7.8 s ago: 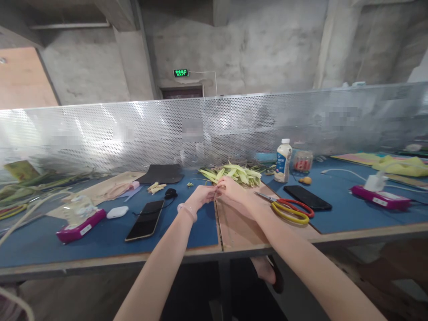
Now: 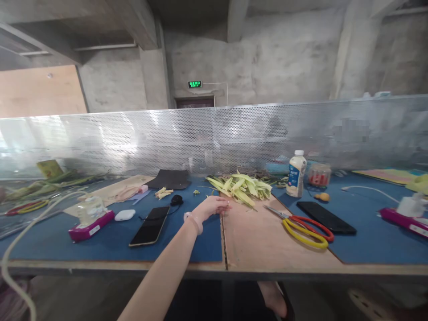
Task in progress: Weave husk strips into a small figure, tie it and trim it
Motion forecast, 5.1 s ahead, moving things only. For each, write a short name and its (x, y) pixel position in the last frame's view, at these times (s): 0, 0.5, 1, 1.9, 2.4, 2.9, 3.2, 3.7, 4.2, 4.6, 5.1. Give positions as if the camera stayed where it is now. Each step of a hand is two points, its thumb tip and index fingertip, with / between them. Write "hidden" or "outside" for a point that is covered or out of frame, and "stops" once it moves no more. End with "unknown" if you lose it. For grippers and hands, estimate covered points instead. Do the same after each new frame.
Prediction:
small woven green husk figure: (221, 210) (222, 209) (218, 206) (218, 205) (207, 203) (206, 198) (211, 194) (218, 197) stops
left hand: (229, 201)/(231, 202) (228, 200)/(231, 201) (224, 194)/(227, 193) (222, 194)/(225, 193) (202, 184)/(202, 183) (208, 197)/(209, 196) (213, 195)/(214, 192) (217, 200)/(219, 198) (218, 199)/(220, 197) (218, 198)/(219, 196) (215, 197)/(217, 194)

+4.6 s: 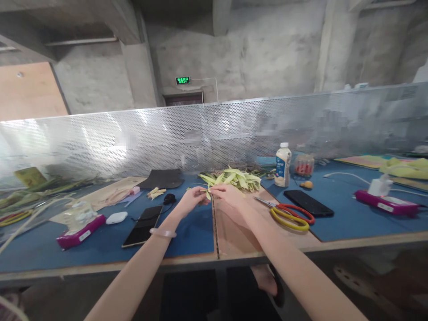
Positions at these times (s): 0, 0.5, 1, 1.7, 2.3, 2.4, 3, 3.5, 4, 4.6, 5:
left hand: (208, 194)/(210, 192) (206, 193)/(208, 190) (204, 191)/(206, 192) (206, 192)/(209, 190) (206, 191)/(209, 190) (207, 191)/(209, 191) (206, 190)/(208, 190) (207, 190)/(209, 190) (206, 189)/(209, 189) (202, 186)/(205, 186) (205, 189)/(208, 190)
right hand: (211, 192)/(209, 191) (210, 192)/(208, 192) (210, 193)/(208, 194) (210, 191)/(208, 191) (210, 189)/(209, 188) (210, 189)/(209, 189) (210, 188)/(208, 188) (211, 189)/(208, 189) (213, 194)/(208, 191) (210, 194)/(208, 179) (207, 191)/(207, 186)

